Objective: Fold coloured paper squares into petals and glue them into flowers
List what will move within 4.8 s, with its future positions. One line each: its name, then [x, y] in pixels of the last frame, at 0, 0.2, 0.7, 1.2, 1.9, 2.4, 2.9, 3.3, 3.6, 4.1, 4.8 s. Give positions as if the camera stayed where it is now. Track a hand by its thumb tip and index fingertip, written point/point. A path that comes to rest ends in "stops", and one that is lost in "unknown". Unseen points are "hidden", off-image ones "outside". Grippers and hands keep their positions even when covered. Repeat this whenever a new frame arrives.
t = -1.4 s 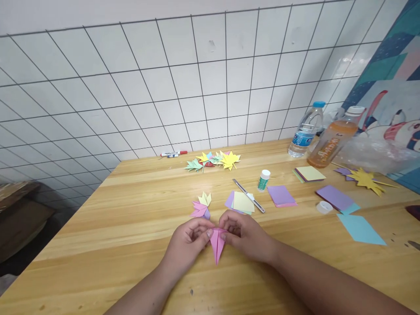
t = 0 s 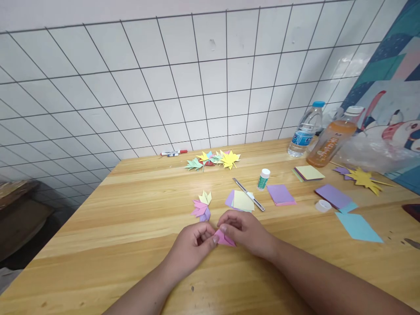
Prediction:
pink folded paper: [224, 238] [223, 237] [224, 242] [217, 224] [218, 232] [222, 230] [224, 232] [216, 231] [215, 231] [215, 233] [218, 230]
left hand: [219, 236]/[216, 243] [220, 235]/[219, 242] [218, 233]/[217, 244] [215, 224]/[215, 234] [215, 229]/[213, 241] [218, 231]/[217, 237] [215, 228]/[216, 236] [215, 233]/[216, 222] [217, 236]/[215, 216] [208, 236]/[213, 221] [212, 222]/[213, 228]
right hand: [221, 227]/[221, 229] [219, 231]/[223, 234] [220, 228]/[227, 237] [223, 227]/[216, 215] [225, 228]/[213, 212] [221, 224]/[224, 227] [223, 221]/[223, 227] [218, 224]/[213, 227] [218, 225]/[215, 230] [219, 225]/[217, 233] [221, 222]/[220, 226]

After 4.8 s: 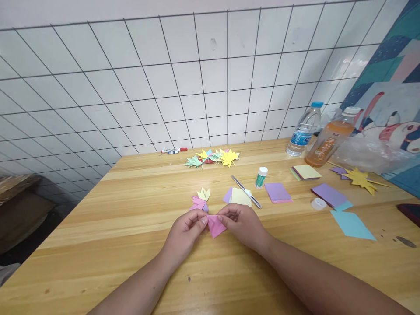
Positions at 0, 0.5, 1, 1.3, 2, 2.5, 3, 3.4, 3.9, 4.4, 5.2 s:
pink folded paper: [215, 225] [216, 227] [217, 228] [212, 219] [210, 217] [212, 217] [213, 224] [209, 215] [209, 217] [211, 216] [211, 224]
left hand: [209, 217]/[210, 223] [210, 217]/[211, 224] [210, 219]/[209, 224] [205, 211]/[204, 218] [206, 211]/[205, 220] [209, 214]/[210, 223] [216, 227]/[215, 230] [214, 219]/[212, 218] [216, 224]/[216, 218] [214, 220]/[215, 223] [210, 216]/[210, 229]
right hand: [218, 217]/[217, 221] [218, 218]/[217, 222] [219, 217]/[215, 220] [217, 222]/[212, 224] [217, 218]/[217, 232] [219, 211]/[219, 225] [218, 221]/[213, 226] [218, 222]/[215, 213] [215, 221]/[218, 221] [220, 213]/[222, 218] [217, 228]/[205, 220]

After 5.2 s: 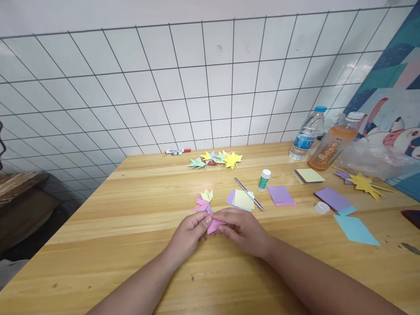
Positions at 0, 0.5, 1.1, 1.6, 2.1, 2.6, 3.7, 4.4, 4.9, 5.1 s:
pink folded paper: [215, 225] [216, 219] [215, 213] [213, 215] [214, 217] [216, 211] [220, 217] stops
left hand: [213, 216]/[214, 229] [215, 217]/[219, 220] [217, 219]/[216, 223] [214, 215]/[213, 225] [213, 215]/[214, 219] [218, 221]/[215, 223] [219, 226]/[219, 227] [215, 217]/[216, 220] [215, 219]/[214, 224] [215, 220]/[213, 225]
right hand: [221, 228]/[209, 220] [224, 212]/[228, 223] [224, 209]/[227, 217] [223, 212]/[221, 215] [222, 214]/[222, 220] [223, 211]/[224, 216] [225, 212]/[225, 217] [222, 215]/[223, 219] stops

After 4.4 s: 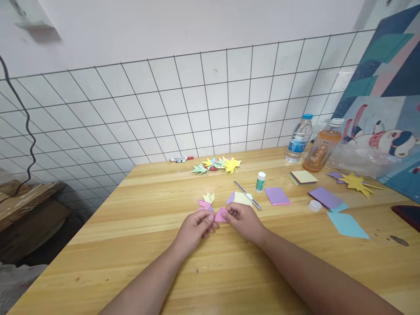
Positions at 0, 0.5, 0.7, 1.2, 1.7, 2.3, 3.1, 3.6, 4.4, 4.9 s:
pink folded paper: [221, 215] [221, 216] [221, 216] [222, 217] [220, 219] [220, 226] [222, 226] [218, 222] [215, 212] [217, 210]
left hand: [216, 215]/[218, 219] [217, 217]/[216, 223] [217, 218]/[215, 223] [219, 217]/[219, 216] [223, 221]/[222, 223] [220, 221]/[217, 227] [219, 221]/[218, 230] [217, 220]/[216, 224] stops
right hand: [223, 214]/[224, 218] [224, 215]/[226, 219] [223, 216]/[225, 221] [224, 215]/[227, 220] [222, 218]/[224, 223] [225, 222]/[219, 221] [221, 219]/[224, 225] [220, 219]/[222, 221] [221, 222]/[215, 224] [219, 217]/[220, 215]

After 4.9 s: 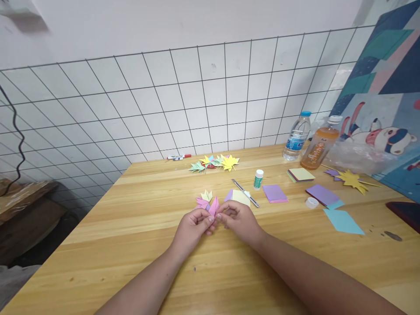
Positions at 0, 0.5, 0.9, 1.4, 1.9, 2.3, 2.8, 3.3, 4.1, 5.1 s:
left hand: [217, 217]/[213, 221] [218, 216]/[215, 221] [217, 215]/[213, 219] [216, 216]/[214, 220] [214, 217]/[213, 219] [215, 215]/[212, 214] [214, 213]/[209, 210] [218, 220]/[213, 209] [220, 220]/[215, 217] [220, 218]/[215, 218]
right hand: [216, 215]/[217, 213] [220, 214]/[218, 211] [216, 215]/[220, 219] [217, 217]/[219, 220] [221, 219]/[218, 220] [223, 219]/[215, 207] [220, 218]/[215, 220] [220, 216]/[217, 216] [219, 220]/[221, 221] [217, 218]/[217, 209]

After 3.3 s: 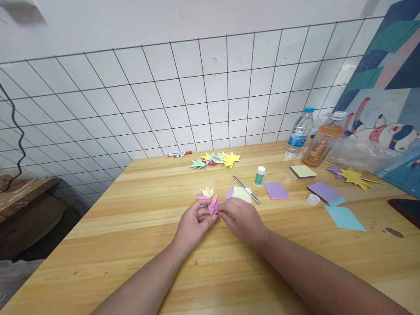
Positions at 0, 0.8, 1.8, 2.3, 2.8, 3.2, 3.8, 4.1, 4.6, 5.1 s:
pink folded paper: [213, 207] [215, 209] [215, 208] [214, 210] [214, 213] [219, 218] [214, 208] [215, 214] stops
left hand: [220, 216]/[214, 205] [221, 216]/[216, 213] [221, 214]/[216, 214] [220, 214]/[216, 214] [219, 211]/[216, 214] [224, 219]/[223, 222] [217, 214]/[217, 208] [220, 214]/[218, 217] stops

